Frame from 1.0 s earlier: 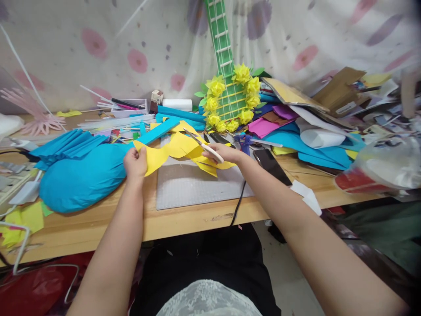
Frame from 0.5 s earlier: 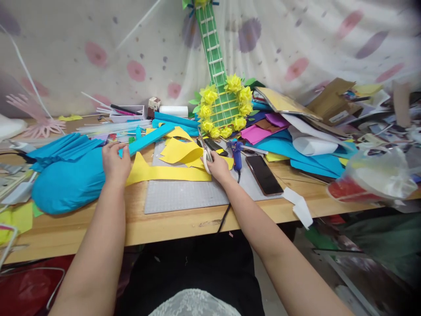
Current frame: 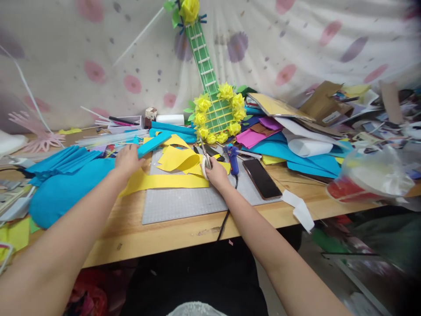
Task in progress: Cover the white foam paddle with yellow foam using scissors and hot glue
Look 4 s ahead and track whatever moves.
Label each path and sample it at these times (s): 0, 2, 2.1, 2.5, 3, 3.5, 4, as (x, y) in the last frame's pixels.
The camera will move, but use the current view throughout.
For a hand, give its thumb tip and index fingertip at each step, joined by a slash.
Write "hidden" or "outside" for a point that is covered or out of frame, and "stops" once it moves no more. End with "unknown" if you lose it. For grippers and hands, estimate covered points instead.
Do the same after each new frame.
foam paddle with yellow and blue covering: (86, 183) (55, 176) (53, 183) (95, 182) (116, 195) (118, 194) (113, 192)
white-handled scissors: (205, 158) hidden hidden (176, 161) stops
yellow foam offcut: (180, 161) (191, 155) (196, 157) (198, 176) (182, 169) (168, 161) (166, 162)
left hand: (145, 159)/(140, 148) (114, 124)/(119, 119) (121, 145)/(129, 139) (158, 175)/(166, 174) (164, 157)/(161, 159) (144, 155)/(149, 150) (156, 191)/(156, 176)
right hand: (204, 166)/(206, 164) (204, 144)/(200, 145) (213, 143)/(210, 145) (194, 160)/(194, 164) (182, 168)/(188, 169) (181, 175)/(186, 174) (179, 176)/(181, 169)

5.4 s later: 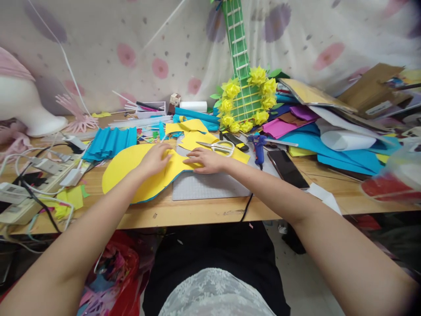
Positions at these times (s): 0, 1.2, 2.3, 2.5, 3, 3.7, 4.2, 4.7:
left hand: (171, 155)/(173, 149) (178, 172)/(178, 155) (177, 173)/(177, 155) (174, 173)/(174, 155) (173, 173)/(172, 155) (172, 173)/(170, 155) (168, 184)/(170, 156) (163, 189)/(172, 156)
right hand: (193, 171)/(184, 162) (208, 174)/(200, 161) (208, 174)/(201, 163) (207, 174)/(200, 163) stops

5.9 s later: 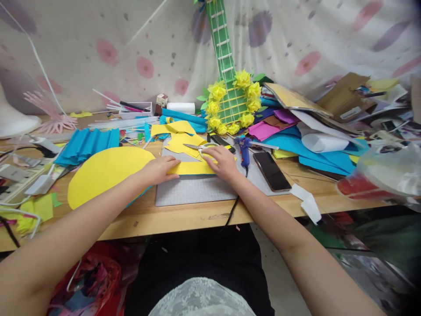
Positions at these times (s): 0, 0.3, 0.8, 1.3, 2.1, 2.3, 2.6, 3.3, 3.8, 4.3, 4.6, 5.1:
white-handled scissors: (201, 149) (202, 149) (206, 132) (209, 133) (188, 137) (186, 142) stops
blue hot glue gun: (244, 148) (244, 148) (244, 148) (244, 148) (244, 148) (244, 148) (244, 148) (245, 146) (239, 135) (232, 138) (216, 141) (205, 138)
yellow foam offcut: (187, 146) (187, 146) (200, 150) (199, 147) (173, 136) (172, 135) stops
left hand: (177, 175)/(180, 163) (177, 174)/(180, 163) (188, 155)/(192, 146) (196, 153)/(198, 147) (176, 142)/(172, 143) (170, 141)/(165, 144) (176, 160)/(172, 157) (177, 167)/(176, 155) (170, 168)/(172, 154) (134, 149)/(139, 144) (115, 144)/(116, 141) (154, 147)/(155, 147)
right hand: (204, 156)/(201, 150) (210, 154)/(212, 148) (206, 136)/(210, 138) (209, 137)/(211, 139) (193, 143)/(197, 141) (192, 142)/(194, 138) (202, 147)/(202, 149) (239, 146)/(243, 148) (231, 135)/(234, 142) (225, 138)/(230, 145) (208, 143)/(214, 151) (201, 139)/(206, 149)

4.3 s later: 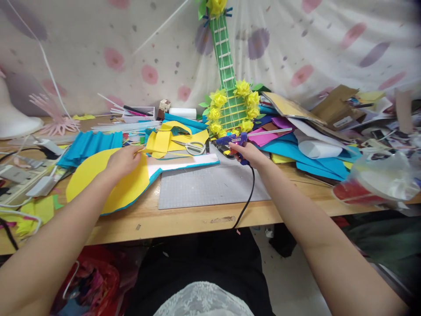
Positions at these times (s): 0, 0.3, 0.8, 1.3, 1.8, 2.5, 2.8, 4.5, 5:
blue hot glue gun: (234, 143) (220, 146) (210, 143) (216, 145) (217, 146) (217, 146) (217, 145) (225, 147) (226, 148)
left hand: (139, 153)/(143, 147) (120, 147)/(121, 144) (159, 150)/(159, 151) (194, 151)/(191, 152) stops
right hand: (228, 143)/(232, 150) (211, 147)/(217, 155) (205, 143)/(209, 153) (212, 145)/(215, 155) (211, 146)/(215, 157) (212, 146)/(216, 156) (213, 145)/(217, 155) (221, 147)/(222, 154) (221, 148)/(222, 155)

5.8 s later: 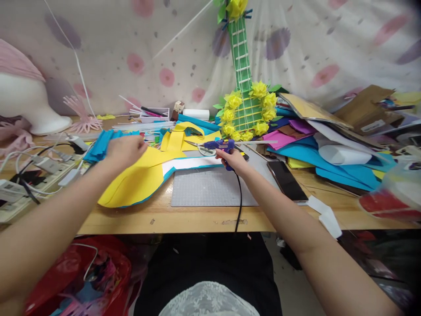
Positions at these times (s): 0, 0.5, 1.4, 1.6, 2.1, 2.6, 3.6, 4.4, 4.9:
blue hot glue gun: (222, 147) (203, 153) (187, 151) (188, 151) (197, 150) (207, 149) (223, 148) (227, 148) (240, 147)
left hand: (147, 147)/(142, 150) (160, 152)/(160, 147) (151, 148)/(154, 155) (152, 148)/(153, 156) (156, 151)/(154, 153) (156, 149)/(152, 156) stops
right hand: (215, 150)/(218, 158) (198, 158)/(205, 165) (181, 156)/(187, 158) (183, 156)/(188, 155) (193, 156)/(197, 156) (203, 155)/(208, 156) (219, 154)/(224, 160) (222, 153)/(229, 158) (234, 153)/(242, 158)

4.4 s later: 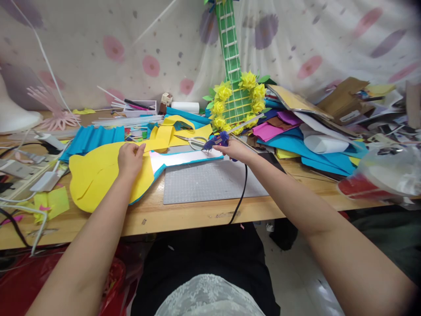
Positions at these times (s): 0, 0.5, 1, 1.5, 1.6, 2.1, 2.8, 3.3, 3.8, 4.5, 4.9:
blue hot glue gun: (218, 141) (230, 140) (237, 140) (240, 144) (239, 144) (240, 144) (226, 145) (213, 147) (197, 149) (204, 148) (193, 150)
right hand: (213, 147)/(220, 152) (226, 146)/(233, 151) (231, 146)/(239, 150) (235, 151)/(242, 153) (235, 152)/(241, 155) (235, 152)/(242, 155) (222, 153)/(230, 156) (209, 157)/(217, 157) (194, 158)/(202, 159) (200, 157)/(208, 158) (189, 158)/(198, 158)

